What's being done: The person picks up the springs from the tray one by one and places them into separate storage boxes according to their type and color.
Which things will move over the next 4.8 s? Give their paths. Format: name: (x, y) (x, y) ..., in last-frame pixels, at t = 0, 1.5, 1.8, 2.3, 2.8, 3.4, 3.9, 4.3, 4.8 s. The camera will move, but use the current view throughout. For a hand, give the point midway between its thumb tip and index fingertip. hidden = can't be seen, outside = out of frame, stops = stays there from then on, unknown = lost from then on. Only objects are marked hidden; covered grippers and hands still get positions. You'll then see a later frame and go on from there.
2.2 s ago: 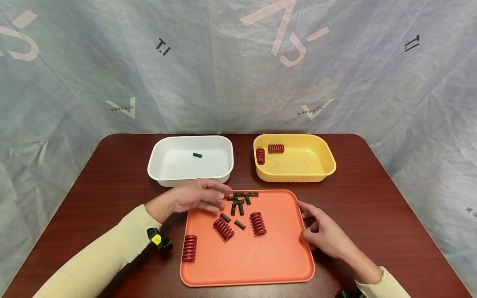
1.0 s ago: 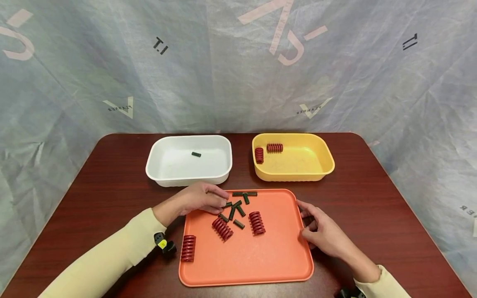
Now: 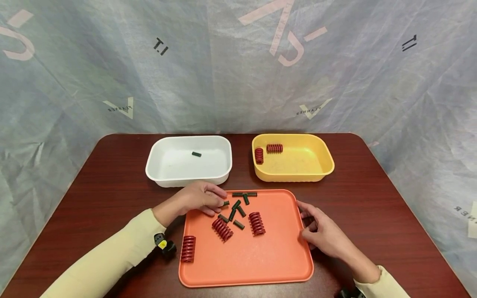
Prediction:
small green spring: (225, 204) (207, 171) (200, 162) (194, 158) (194, 153) (189, 153) (187, 155) (196, 158) (196, 158)
left hand: (224, 200) (209, 168) (201, 160) (195, 154) (195, 152) (192, 150) (190, 153) (189, 150) (201, 151)

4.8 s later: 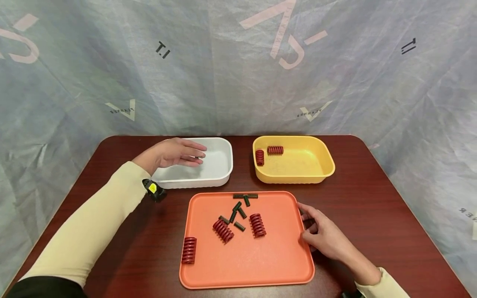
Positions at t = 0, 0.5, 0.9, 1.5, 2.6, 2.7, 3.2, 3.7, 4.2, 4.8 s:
small green spring: (237, 206) (237, 206) (237, 206) (237, 206) (243, 213) (243, 212) (243, 212) (240, 208) (232, 192) (217, 171)
small green spring: (238, 196) (238, 196) (238, 196) (238, 196) (243, 208) (243, 207) (240, 205) (237, 203) (233, 197) (233, 197)
left hand: (202, 152) (225, 170) (238, 188) (239, 196) (243, 207) (242, 207) (239, 204) (239, 200) (234, 190) (217, 169)

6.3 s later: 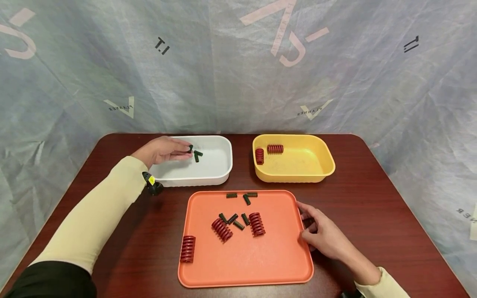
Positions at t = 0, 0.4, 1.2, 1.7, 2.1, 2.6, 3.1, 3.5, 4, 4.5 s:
small green spring: (232, 195) (232, 195) (232, 195) (232, 195) (232, 195) (232, 195) (232, 197) (234, 199) (235, 208) (234, 207)
left hand: (189, 147) (188, 151) (191, 150) (209, 153) (226, 177) (230, 194) (230, 195) (233, 196) (235, 205) (235, 202)

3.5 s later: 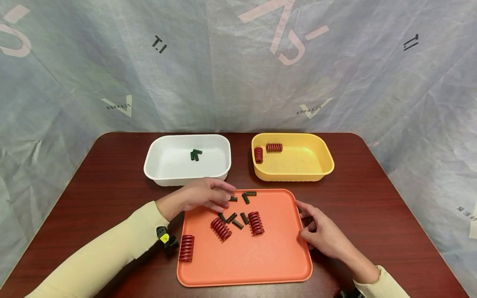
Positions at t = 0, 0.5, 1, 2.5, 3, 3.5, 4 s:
small green spring: (233, 199) (234, 208) (233, 206) (225, 178) (210, 158) (201, 146) (192, 140)
left hand: (232, 196) (234, 204) (234, 202) (227, 177) (212, 155) (201, 144) (192, 138)

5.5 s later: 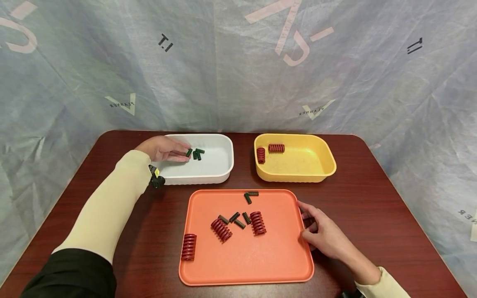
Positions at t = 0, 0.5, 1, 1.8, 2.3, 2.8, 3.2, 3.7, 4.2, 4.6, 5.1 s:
small green spring: (248, 199) (248, 199) (248, 199) (248, 199) (248, 199) (243, 202) (245, 201) (240, 211) (240, 205) (238, 198) (239, 194)
left hand: (188, 149) (191, 151) (213, 160) (242, 186) (250, 193) (248, 195) (246, 197) (245, 205) (245, 199) (243, 196) (244, 192)

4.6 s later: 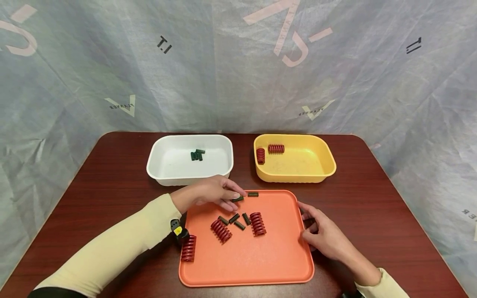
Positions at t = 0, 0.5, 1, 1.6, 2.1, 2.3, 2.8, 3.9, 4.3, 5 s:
small green spring: (238, 199) (238, 195) (231, 178) (212, 159) (196, 152) (192, 150) (187, 148) (205, 168) (205, 168) hidden
left hand: (242, 197) (243, 192) (236, 176) (216, 156) (198, 148) (194, 147) (187, 146) (190, 150) (206, 147) (251, 177)

